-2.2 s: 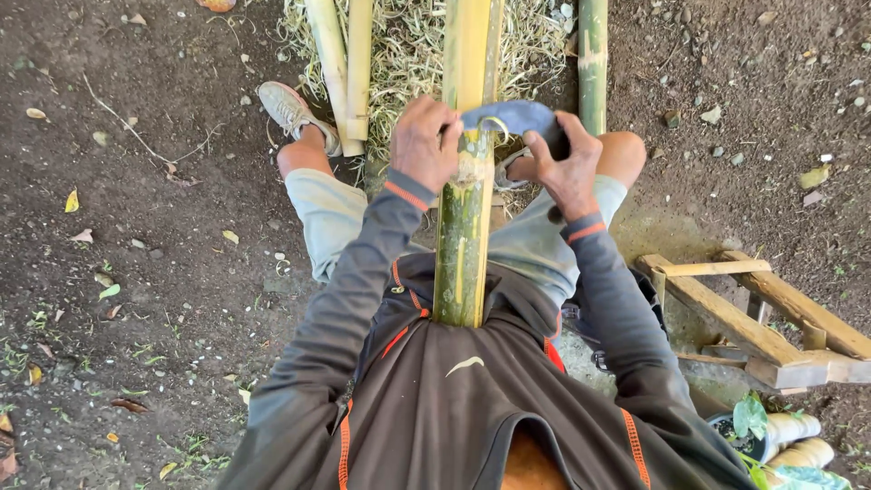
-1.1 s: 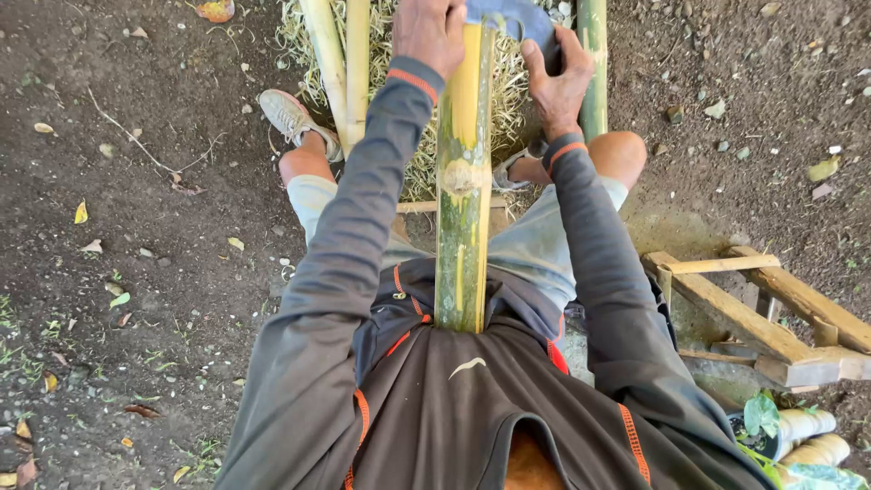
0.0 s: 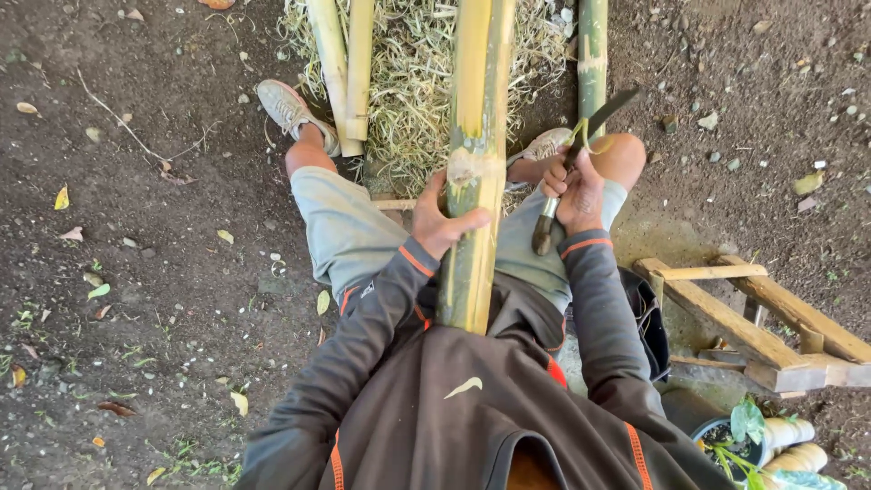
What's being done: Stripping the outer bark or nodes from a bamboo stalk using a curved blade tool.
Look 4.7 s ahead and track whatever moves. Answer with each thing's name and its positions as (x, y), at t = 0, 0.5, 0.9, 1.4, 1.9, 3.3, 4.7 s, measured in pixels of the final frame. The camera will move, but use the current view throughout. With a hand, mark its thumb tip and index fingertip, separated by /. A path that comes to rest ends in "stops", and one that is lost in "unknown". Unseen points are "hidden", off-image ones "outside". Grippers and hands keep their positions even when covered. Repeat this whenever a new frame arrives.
curved blade knife: (582, 133) (598, 139) (700, 8) (626, 0) outside outside outside
left hand: (483, 211)/(464, 166) (480, 213)/(471, 170) (463, 189)/(440, 144) unknown
right hand: (585, 144)/(562, 144) (618, 117)/(601, 121) (674, 11)/outside unknown

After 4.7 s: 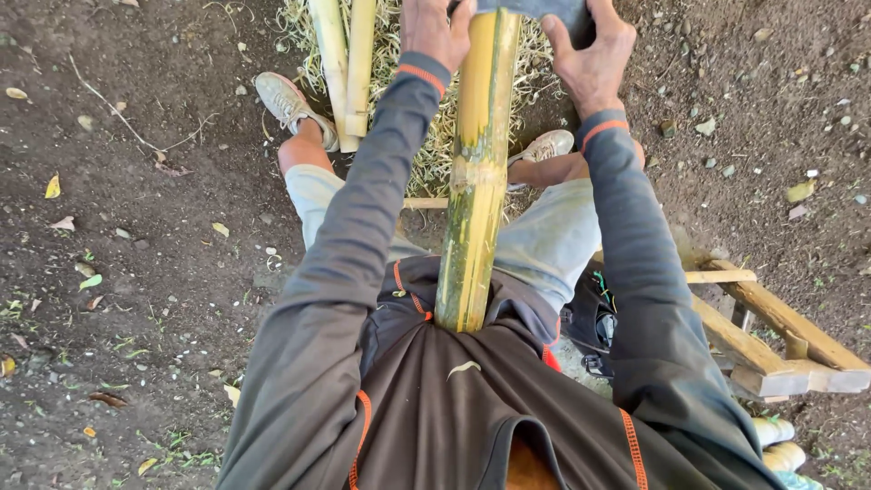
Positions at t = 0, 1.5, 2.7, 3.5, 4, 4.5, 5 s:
curved blade knife: (551, 8) (555, 12) outside (541, 43) outside (546, 98) (553, 19)
right hand: (551, 25)/(575, 3) (556, 33)/(585, 39) (561, 13)/(586, 17) (546, 66)/(565, 81) (552, 6)/(574, 19) (545, 113)/(561, 108) (556, 42)/(578, 62)

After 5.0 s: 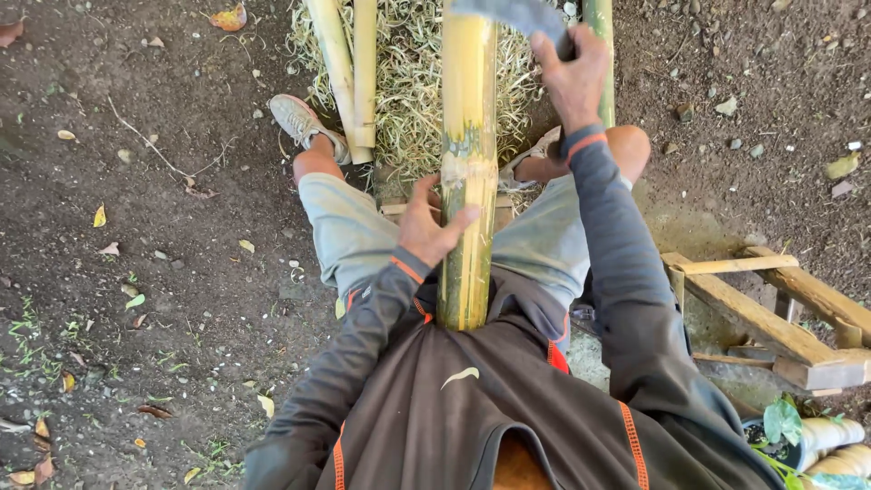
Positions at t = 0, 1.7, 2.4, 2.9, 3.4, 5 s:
curved blade knife: (528, 15) outside (518, 78) (522, 37) outside outside
left hand: (478, 213)/(438, 173) (451, 5)/(441, 7) (455, 102)/(449, 104) unknown
right hand: (533, 37)/(559, 55) (532, 13)/outside (526, 97)/(556, 95) unknown

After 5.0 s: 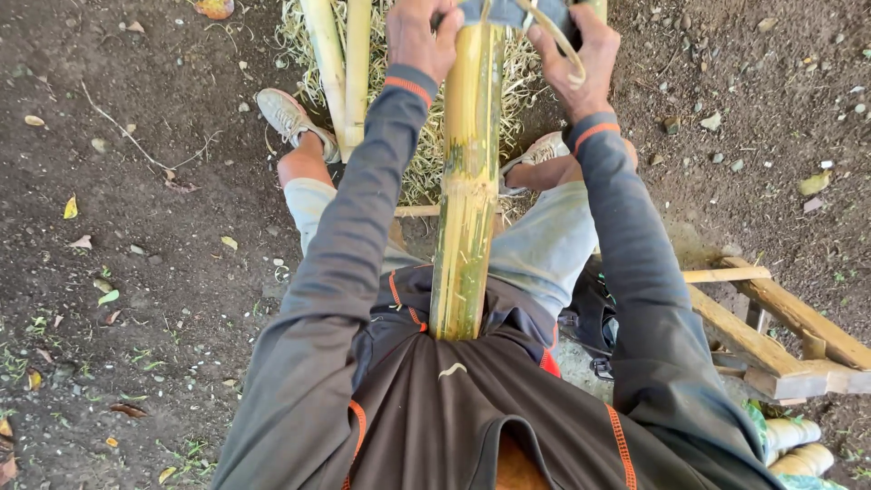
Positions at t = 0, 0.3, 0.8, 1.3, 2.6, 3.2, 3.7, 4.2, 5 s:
curved blade knife: (524, 11) (522, 102) (525, 7) (528, 8) outside (527, 130) outside (522, 7) (518, 81)
left hand: (458, 15)/(442, 16) (460, 120)/(449, 126) unknown
right hand: (537, 31)/(558, 21) (533, 121)/(555, 113) (534, 25)/(557, 37) (537, 25)/(556, 33) (538, 0)/(558, 19) (534, 144)/(547, 142) (533, 10)/(553, 34) (529, 34)/(549, 58) (532, 100)/(547, 105)

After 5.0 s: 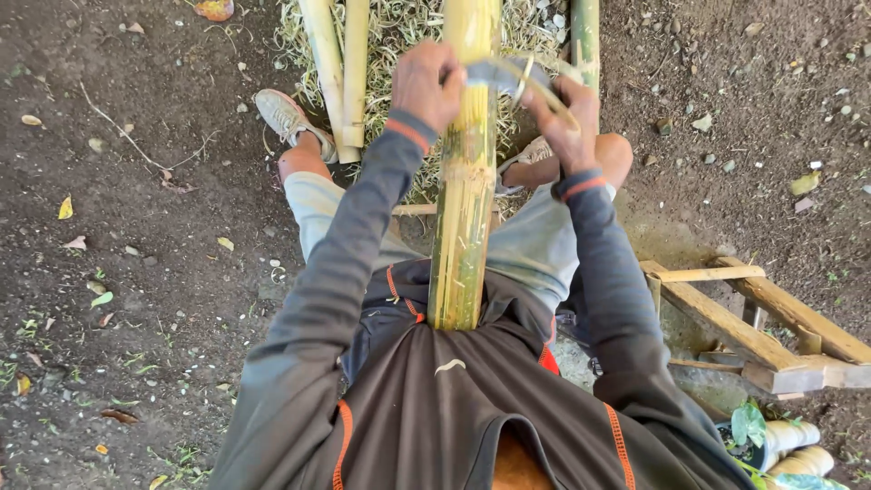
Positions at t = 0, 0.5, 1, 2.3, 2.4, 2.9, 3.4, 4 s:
curved blade knife: (510, 76) (519, 55) (518, 102) (574, 67) (593, 32) (647, 17) (555, 7) (511, 56)
left hand: (461, 73)/(448, 77) (467, 55)/(453, 57) (473, 105)/(462, 106) (481, 172)/(467, 130) (480, 176)/(465, 135) (437, 79)/(424, 45) unknown
right hand: (524, 96)/(539, 101) (535, 75)/(556, 81) (527, 118)/(549, 132) (578, 47)/(585, 75) (609, 51)/(618, 74) (635, 32)/(664, 36) (522, 5)/outside (510, 75)/(548, 59)

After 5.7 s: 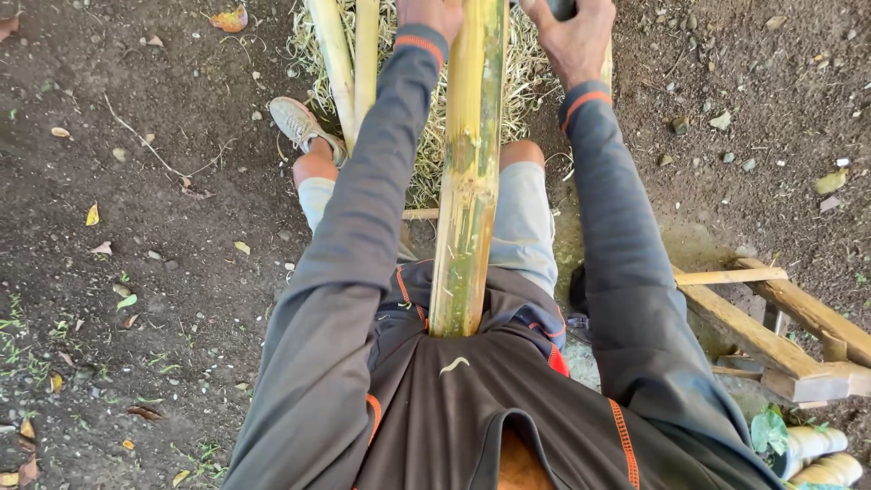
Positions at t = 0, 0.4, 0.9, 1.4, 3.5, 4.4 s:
curved blade knife: (558, 7) (520, 71) (520, 72) (523, 7) (535, 12) (526, 150)
left hand: (466, 5)/(454, 2) (462, 82)/(450, 88) (471, 74)/(459, 80) (465, 2)/outside unknown
right hand: (529, 5)/(555, 6) (524, 85)/(552, 73) (524, 87)/(541, 84) (526, 14)/(551, 3) (535, 27)/(560, 30) (529, 165)/(540, 161)

